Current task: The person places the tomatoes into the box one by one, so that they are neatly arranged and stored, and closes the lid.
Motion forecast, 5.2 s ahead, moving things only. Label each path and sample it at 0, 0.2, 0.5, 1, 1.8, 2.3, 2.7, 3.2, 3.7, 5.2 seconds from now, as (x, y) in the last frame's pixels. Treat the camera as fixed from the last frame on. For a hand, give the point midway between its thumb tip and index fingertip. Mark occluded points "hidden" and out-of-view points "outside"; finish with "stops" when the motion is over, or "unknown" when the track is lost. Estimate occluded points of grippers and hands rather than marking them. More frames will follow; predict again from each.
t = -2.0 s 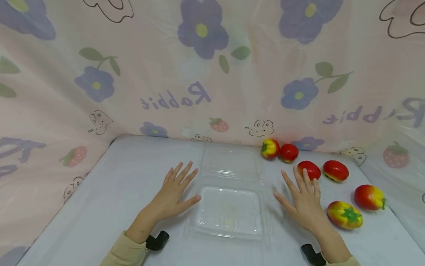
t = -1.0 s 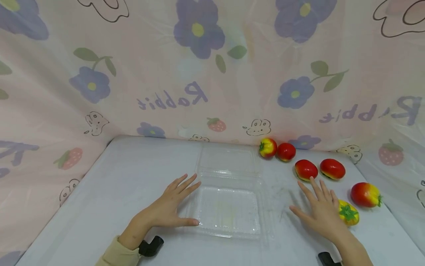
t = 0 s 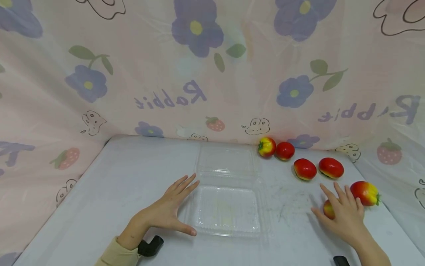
red and yellow tomato: (334, 211) (334, 211) (334, 211) (339, 210) (335, 207) (324, 201) (318, 197) (307, 189) (297, 185) (263, 178)
right hand: (320, 200) (323, 199) (329, 198) (341, 202) (336, 203) (325, 198) (318, 194) (307, 188) (297, 183) (264, 177)

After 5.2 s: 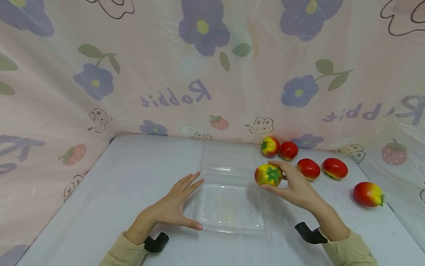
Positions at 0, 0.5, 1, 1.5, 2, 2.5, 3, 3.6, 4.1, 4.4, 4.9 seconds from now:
red and yellow tomato: (268, 176) (259, 174) (250, 172) (239, 171) (228, 176) (221, 182) (216, 188) stops
right hand: (268, 176) (258, 175) (249, 173) (238, 172) (227, 177) (219, 183) (214, 189) (213, 192) (215, 190) (219, 184) (224, 178)

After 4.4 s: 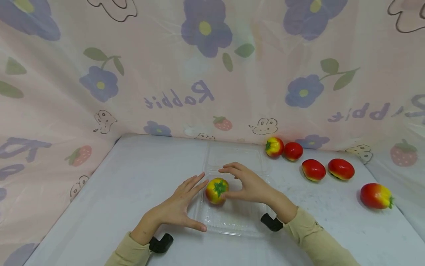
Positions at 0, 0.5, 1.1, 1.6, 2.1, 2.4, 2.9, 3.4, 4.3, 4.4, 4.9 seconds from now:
right hand: (222, 185) (227, 179) (238, 175) (245, 172) (254, 167) (260, 163) (266, 159) (268, 158) (273, 154) stops

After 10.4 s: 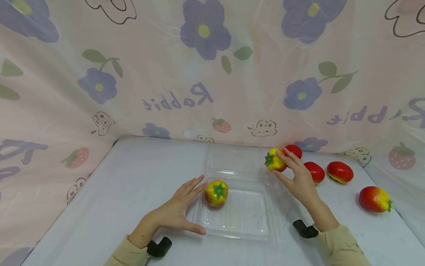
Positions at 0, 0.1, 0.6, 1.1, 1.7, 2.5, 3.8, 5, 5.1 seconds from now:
red and yellow tomato: (276, 160) (276, 160) (270, 165) (266, 168) (258, 174) (246, 183) (239, 194) stops
right hand: (279, 162) (277, 164) (273, 169) (270, 171) (262, 177) (249, 187) (241, 197) (244, 196) (245, 196)

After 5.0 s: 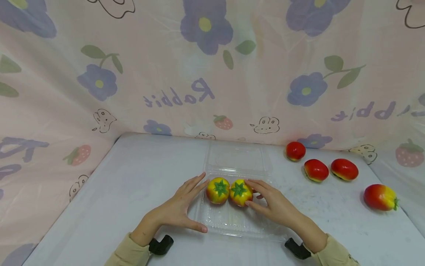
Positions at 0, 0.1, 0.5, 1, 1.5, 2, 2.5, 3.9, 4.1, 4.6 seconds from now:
right hand: (246, 194) (247, 194) (249, 194) (254, 190) (265, 185) (275, 180) (284, 179) (306, 173) (308, 173) (310, 172)

